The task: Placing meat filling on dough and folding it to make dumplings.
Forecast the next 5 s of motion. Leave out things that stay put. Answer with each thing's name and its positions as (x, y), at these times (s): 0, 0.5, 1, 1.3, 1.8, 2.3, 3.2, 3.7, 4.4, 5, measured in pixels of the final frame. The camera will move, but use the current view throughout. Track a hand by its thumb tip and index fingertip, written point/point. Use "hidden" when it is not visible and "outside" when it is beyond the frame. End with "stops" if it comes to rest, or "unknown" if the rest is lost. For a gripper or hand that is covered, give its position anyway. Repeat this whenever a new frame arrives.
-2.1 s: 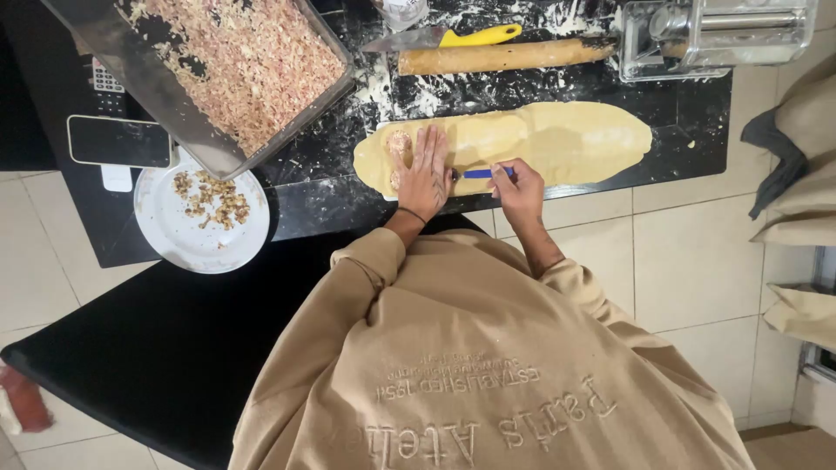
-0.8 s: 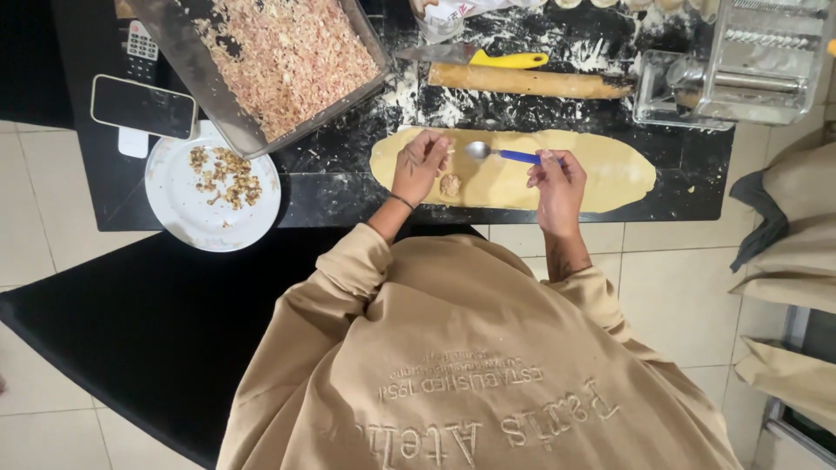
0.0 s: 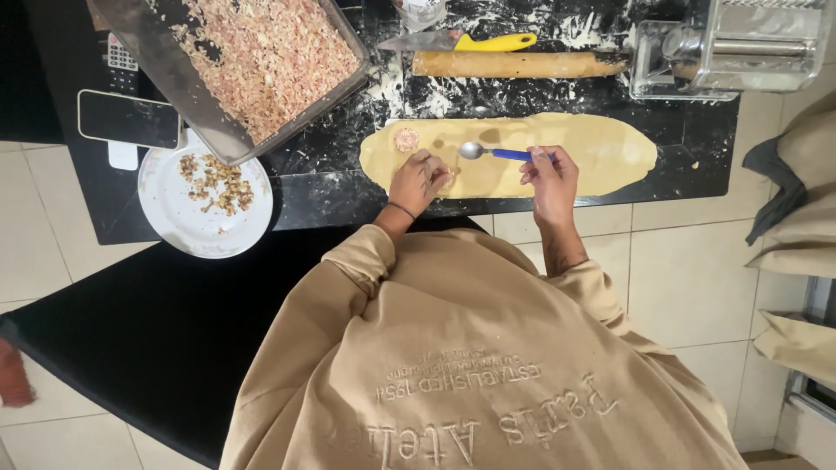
blue-handled spoon: (500, 153) (491, 127) (348, 50) (348, 82) stops
left hand: (450, 177)/(443, 173) (411, 158)/(414, 149) (333, 131)/(330, 117) (326, 159)/(320, 144) (335, 168)/(329, 152) (355, 167)/(349, 153) (350, 164)/(345, 151) (328, 180)/(325, 175) (278, 242)/(278, 243) (255, 230)/(237, 225)
right hand: (538, 149)/(530, 150) (529, 129)/(521, 129) (360, 51)/(370, 47) (345, 79)/(357, 69) (374, 114)/(383, 100) (362, 161)/(367, 147) (355, 157)/(357, 150) (335, 174)/(339, 168) (324, 200)/(328, 196) (311, 211)/(312, 205)

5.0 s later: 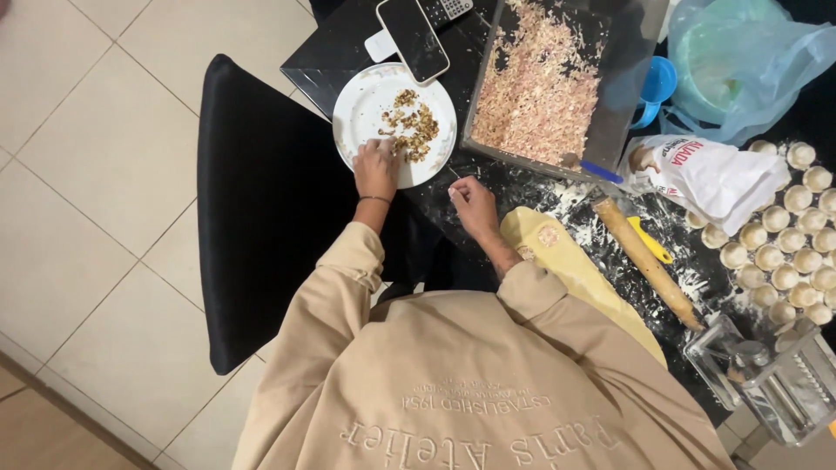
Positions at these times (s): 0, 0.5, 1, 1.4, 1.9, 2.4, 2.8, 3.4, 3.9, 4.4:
left hand: (398, 156)/(393, 140) (404, 142)/(398, 142) (398, 141)/(393, 143) (427, 174)/(430, 182) (406, 135)/(405, 135) (380, 112)/(385, 109) (379, 103)/(374, 105) (392, 109)/(389, 97) (390, 104)/(383, 101) (398, 103)/(391, 103)
right hand: (451, 190)/(454, 187) (449, 187)/(453, 182) (445, 186)/(451, 180) (432, 181)/(432, 171) (442, 179)/(442, 173) (449, 185)/(449, 180) (462, 195)/(462, 190) (475, 202)/(475, 196) stops

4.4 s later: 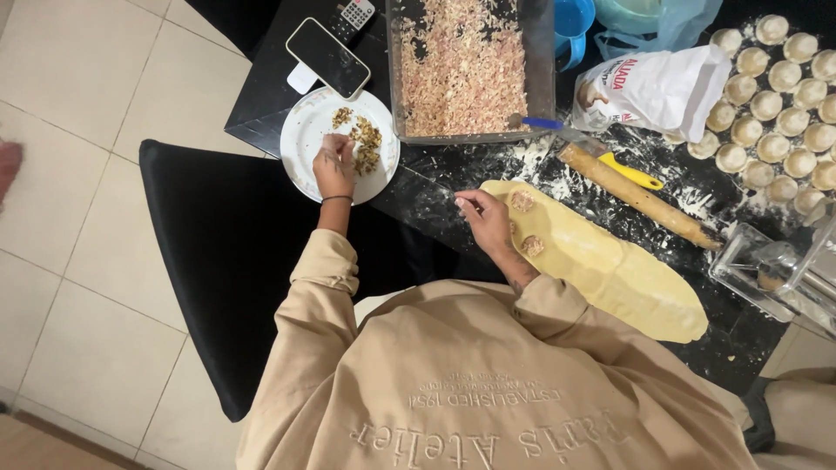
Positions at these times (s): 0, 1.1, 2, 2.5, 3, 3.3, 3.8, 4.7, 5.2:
small walnut piece: (350, 144) (511, 210) (565, 238) (560, 233) stops
left hand: (350, 140)/(344, 142) (503, 208)/(511, 206) (557, 242)/(552, 239) (555, 237)/(552, 228) (552, 236)/(552, 221) (551, 237)/(549, 226) (551, 234)/(546, 231) (539, 253)/(556, 234) (530, 247)/(551, 230)
right hand: (458, 201)/(456, 195) (540, 223)/(534, 216) (567, 246)/(568, 241) (559, 242)/(563, 240) (566, 240)/(570, 236) (575, 255)/(575, 246) (559, 258)/(561, 243) (551, 253)/(562, 233) (542, 262)/(545, 241)

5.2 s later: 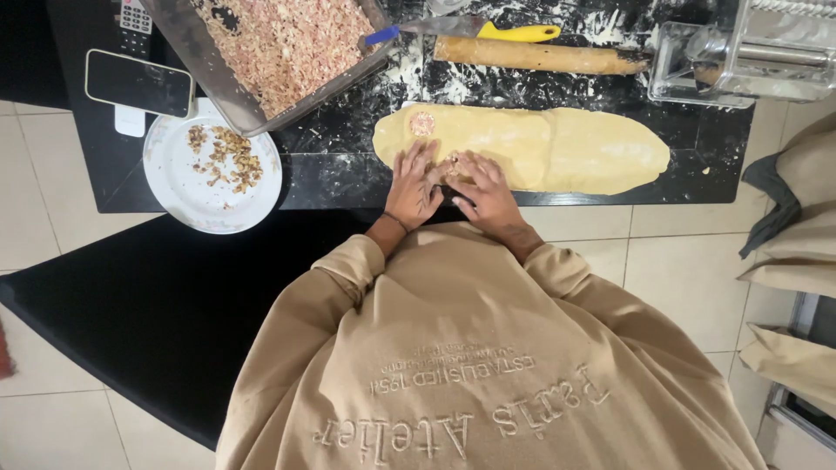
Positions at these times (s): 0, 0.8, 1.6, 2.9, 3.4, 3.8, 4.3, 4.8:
right hand: (455, 200)/(447, 179) (464, 185)/(462, 170) (461, 182)/(463, 162) (460, 186)/(461, 173) (462, 186)/(465, 176) (460, 188)/(464, 155) (453, 188)/(462, 154) (454, 179)/(463, 149)

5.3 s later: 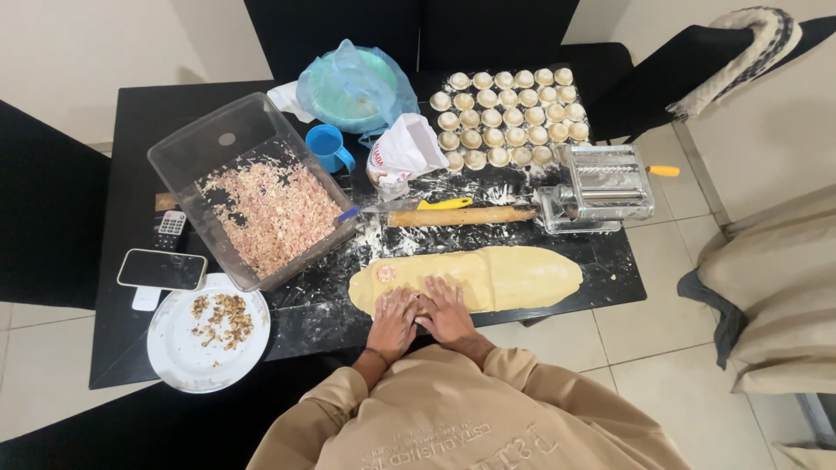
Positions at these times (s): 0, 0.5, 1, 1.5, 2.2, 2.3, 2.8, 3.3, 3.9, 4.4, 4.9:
blue-handled spoon: (346, 215) (346, 215) (346, 215) (346, 215) (346, 215) (346, 215) (346, 215) (346, 215) (346, 215) (346, 215) (324, 247)
left hand: (415, 327)/(417, 301) (414, 325)/(412, 305) (410, 321)/(406, 291) (406, 320)/(401, 289) (410, 322)/(409, 292) (414, 324)/(415, 299) (419, 334)/(420, 310) (421, 333)/(425, 313) (421, 334)/(418, 318) (410, 320)/(410, 300) (295, 294)/(288, 282)
right hand: (417, 321)/(420, 295) (420, 321)/(423, 302) (428, 318)/(428, 303) (430, 320)/(425, 301) (425, 327)/(424, 307) (432, 321)/(433, 304) (428, 323)/(427, 302) (445, 321)/(438, 315) (436, 327)/(429, 314) (432, 311)/(429, 298) (342, 245)/(345, 234)

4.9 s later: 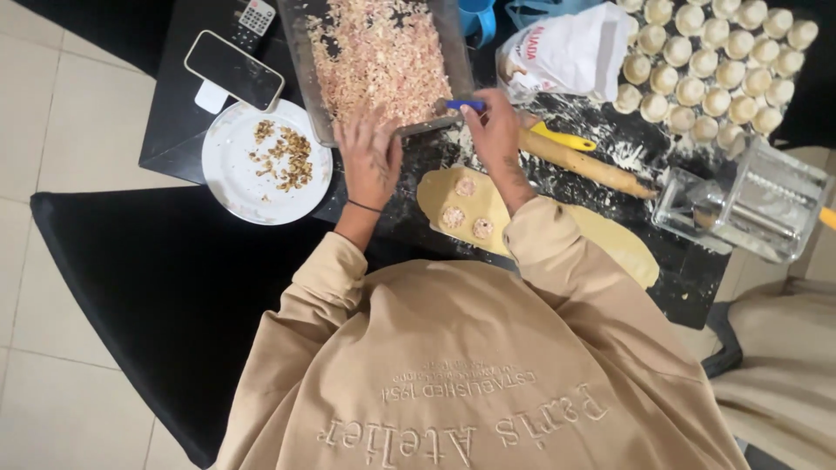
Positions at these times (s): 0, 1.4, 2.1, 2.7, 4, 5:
blue-handled spoon: (460, 104) (399, 114) (408, 103) (494, 131) (533, 237) (551, 242)
spoonful of meat filling: hidden hidden (379, 118) (453, 134) hidden (500, 229)
left hand: (397, 140)/(396, 123) (346, 118)/(352, 110) (347, 123)/(344, 103) (385, 140)/(377, 110) (495, 265)/(512, 229) (471, 225)/(480, 202)
right hand: (465, 108)/(476, 96) (417, 86)/(409, 97) (443, 75)/(432, 82) (538, 119)/(525, 119) (559, 239)/(549, 238) (580, 249)/(571, 249)

